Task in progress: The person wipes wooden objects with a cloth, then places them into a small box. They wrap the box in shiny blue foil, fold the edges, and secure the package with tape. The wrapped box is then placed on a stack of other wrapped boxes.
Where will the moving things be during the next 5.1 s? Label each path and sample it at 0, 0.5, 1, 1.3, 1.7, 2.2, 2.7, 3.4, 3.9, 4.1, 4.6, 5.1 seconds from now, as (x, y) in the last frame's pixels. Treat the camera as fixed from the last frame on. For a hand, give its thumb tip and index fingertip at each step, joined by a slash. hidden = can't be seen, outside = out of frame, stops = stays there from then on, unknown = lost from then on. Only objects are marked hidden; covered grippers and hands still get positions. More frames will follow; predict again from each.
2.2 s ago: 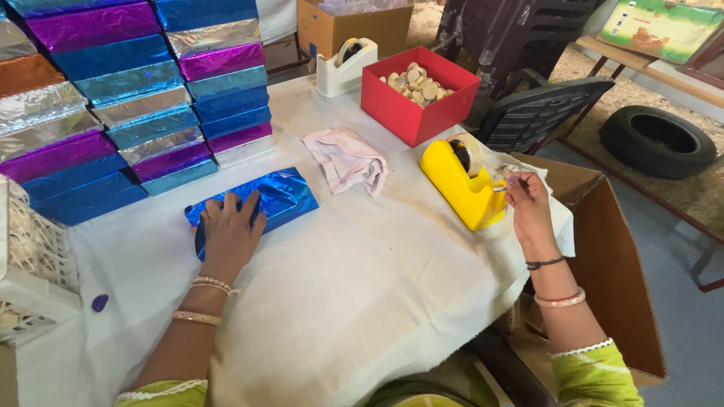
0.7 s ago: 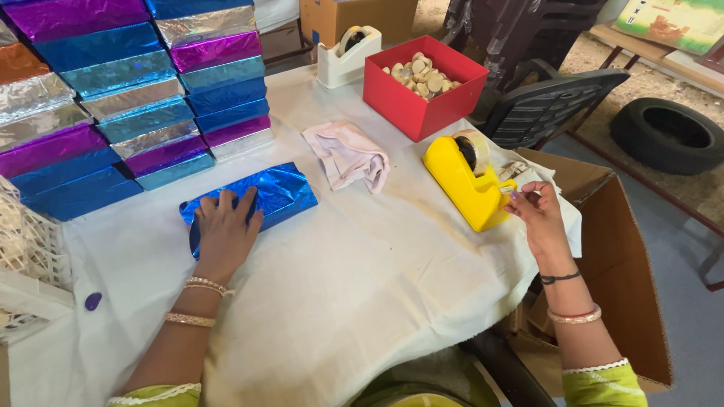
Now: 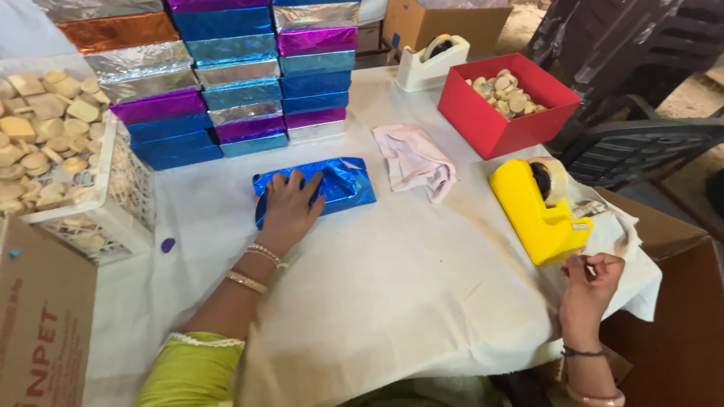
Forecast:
box in shiny blue foil: (313, 191) (316, 192) (321, 190) (323, 189) (323, 189) (321, 189) (321, 188) (320, 185) (322, 196) (323, 204) (317, 205) (319, 173)
small piece of clear tape: (579, 254) (365, 174) (332, 172) (329, 167) (326, 166) (328, 162) (328, 160) hidden hidden hidden hidden hidden
left hand: (322, 200)/(319, 177) (326, 202)/(321, 176) (330, 201)/(322, 175) (331, 201)/(317, 174) (332, 200)/(318, 174) (331, 199)/(317, 173) (331, 199)/(317, 174) (327, 195)/(313, 171) (319, 196)/(296, 169) (315, 203)/(294, 190) (313, 204)/(296, 196) (318, 189)/(286, 168)
right hand: (568, 255)/(586, 260) (370, 193)/(372, 176) (330, 166)/(334, 158) (327, 168)/(331, 159) (327, 169)/(330, 159) (330, 168)/(329, 157) (324, 165)/(328, 153) (345, 147)/(352, 142) (378, 204)/(373, 169) (374, 188)/(387, 162) (353, 200)/(344, 182) (334, 155)/(330, 133)

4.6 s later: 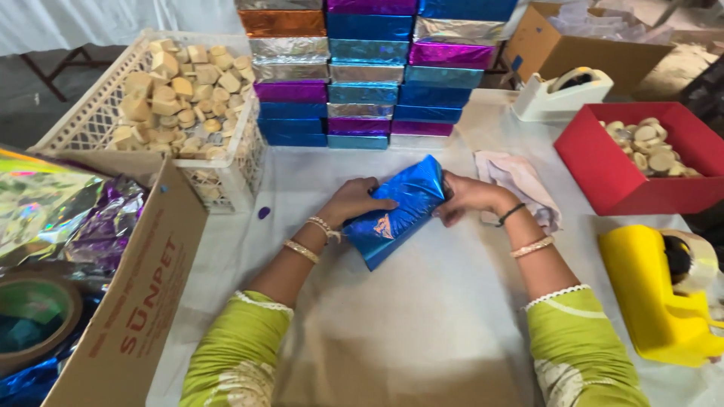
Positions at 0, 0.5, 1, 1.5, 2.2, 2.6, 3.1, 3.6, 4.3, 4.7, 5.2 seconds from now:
box in shiny blue foil: (397, 210) (409, 181) (410, 180) (409, 185) stops
left hand: (395, 208)/(379, 197) (403, 196)/(379, 169) (411, 189)/(389, 151) (407, 166)/(392, 132) (412, 168)/(404, 144) (412, 164)/(412, 145) (413, 157)/(408, 148) (413, 153)/(405, 147) (418, 153)/(409, 133) (413, 157)/(431, 155) (411, 155)/(428, 150)
right hand: (434, 215)/(428, 195) (428, 167)/(429, 144) (428, 174)/(428, 148) (423, 174)/(431, 145) (436, 162)/(424, 151) (445, 152)/(452, 146) (441, 160)/(450, 140) (430, 160)/(436, 141) (430, 148)/(445, 134) (440, 145)/(457, 129) (436, 157)/(442, 138)

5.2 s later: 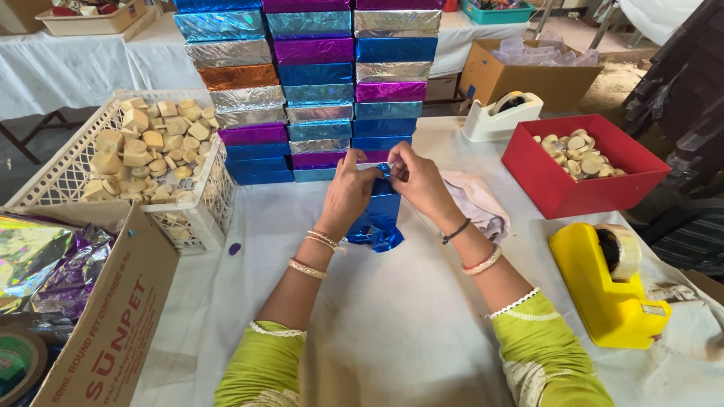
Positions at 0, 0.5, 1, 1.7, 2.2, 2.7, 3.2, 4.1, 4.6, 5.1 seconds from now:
left hand: (368, 180)/(383, 174) (368, 175)/(375, 166) (348, 162)/(347, 152) (344, 178)/(339, 177) (352, 177)/(350, 183) (352, 180)/(358, 182) (341, 169)/(341, 146) (354, 171)/(351, 166) (351, 179)/(356, 175) (350, 186)/(356, 187)
right hand: (391, 179)/(393, 161) (383, 183)/(381, 169) (383, 190)/(370, 183) (383, 187)/(355, 180) (383, 177)/(375, 158) (383, 180)/(373, 161) (380, 169)/(377, 150) (377, 172)/(376, 162) (379, 179)/(376, 174) (384, 198)/(377, 182)

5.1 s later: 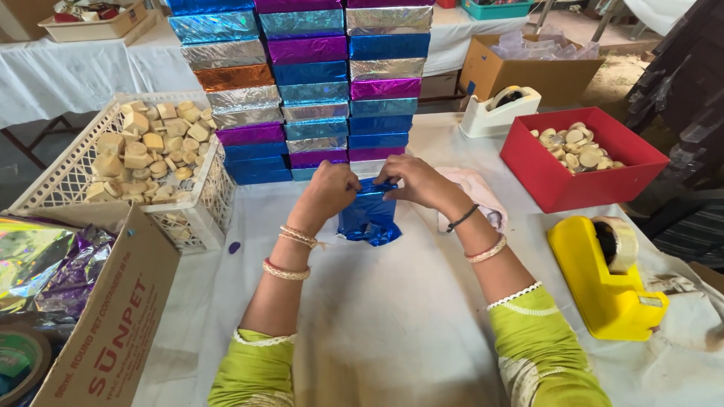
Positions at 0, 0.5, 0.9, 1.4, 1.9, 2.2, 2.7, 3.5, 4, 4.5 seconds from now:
left hand: (352, 189)/(357, 190) (353, 186)/(360, 177) (351, 191)/(350, 181) (352, 194)/(357, 187) (348, 200)/(360, 190) (358, 208)/(367, 181) (358, 211)/(367, 186) (360, 206)/(371, 181) stops
right hand: (385, 200)/(378, 185) (385, 195)/(377, 181) (382, 195)/(376, 180) (383, 196)/(369, 182) (383, 196)/(373, 184) (383, 196)/(377, 183) (419, 189)/(416, 171) (648, 278)/(659, 278) (664, 280)/(663, 278) (665, 296)/(676, 291)

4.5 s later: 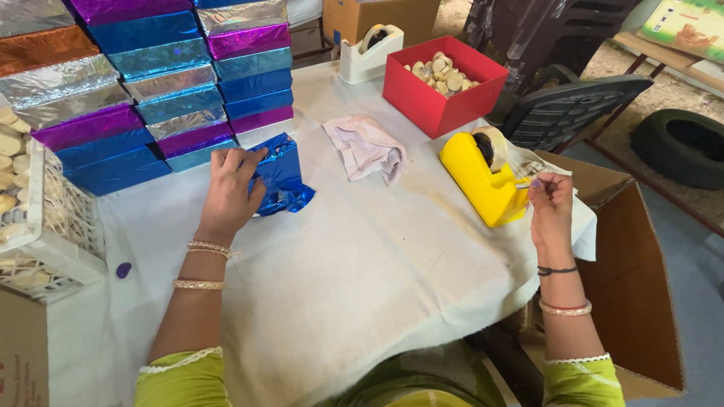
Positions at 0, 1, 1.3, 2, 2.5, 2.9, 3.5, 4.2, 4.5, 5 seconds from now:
box in shiny blue foil: (275, 174) (273, 178) (272, 179) (274, 181) (273, 184) (279, 184) (278, 184) (277, 181) (276, 182) (232, 155)
small piece of clear tape: (528, 184) (530, 195) (530, 194) (461, 180) (275, 144) (270, 148) (266, 150) hidden hidden hidden
left hand: (259, 180)/(266, 151) (258, 187)/(263, 154) (260, 187)/(263, 154) (263, 188)/(264, 154) (265, 188)/(258, 154) (264, 188)/(261, 163) (264, 189)/(263, 163) (264, 183)/(252, 151) (269, 181)/(255, 148) (198, 159)/(179, 145)
right hand: (533, 182)/(539, 176) (531, 196)/(536, 196) (531, 197)/(536, 198) (462, 185)/(466, 180) (273, 140)/(280, 133) (270, 146)/(274, 140) (271, 150)/(266, 134) (292, 133)/(288, 131) (286, 135)/(282, 136) (300, 170)/(292, 162)

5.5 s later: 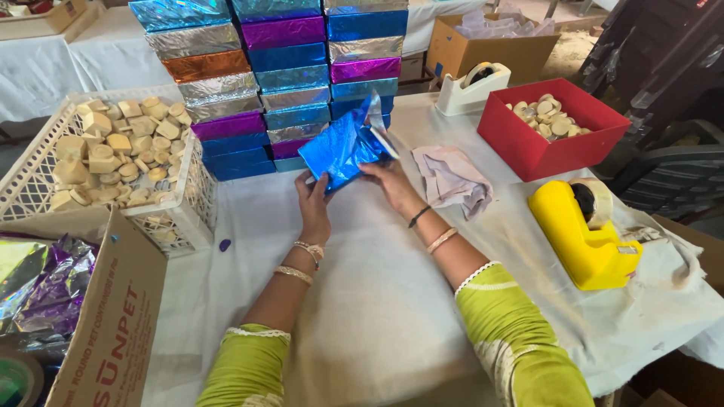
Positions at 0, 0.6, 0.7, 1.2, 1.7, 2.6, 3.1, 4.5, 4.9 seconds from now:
box in shiny blue foil: (345, 147) (352, 186) (352, 186) (354, 188) (355, 191) (354, 188) (351, 190) (340, 187) (341, 188)
left hand: (318, 176)/(309, 169) (343, 183)/(326, 155) (344, 183)/(328, 155) (350, 177)/(335, 159) (351, 181)/(333, 161) (350, 179)/(328, 158) (349, 178)/(327, 160) (318, 163)/(290, 140) (319, 166)/(305, 146)
right hand: (361, 167)/(363, 145) (369, 182)/(363, 159) (365, 180)/(361, 157) (361, 171)/(362, 151) (370, 149)/(373, 142) (384, 166)/(378, 151) (369, 185)/(366, 176) (349, 191)/(338, 169) (344, 192)/(337, 165)

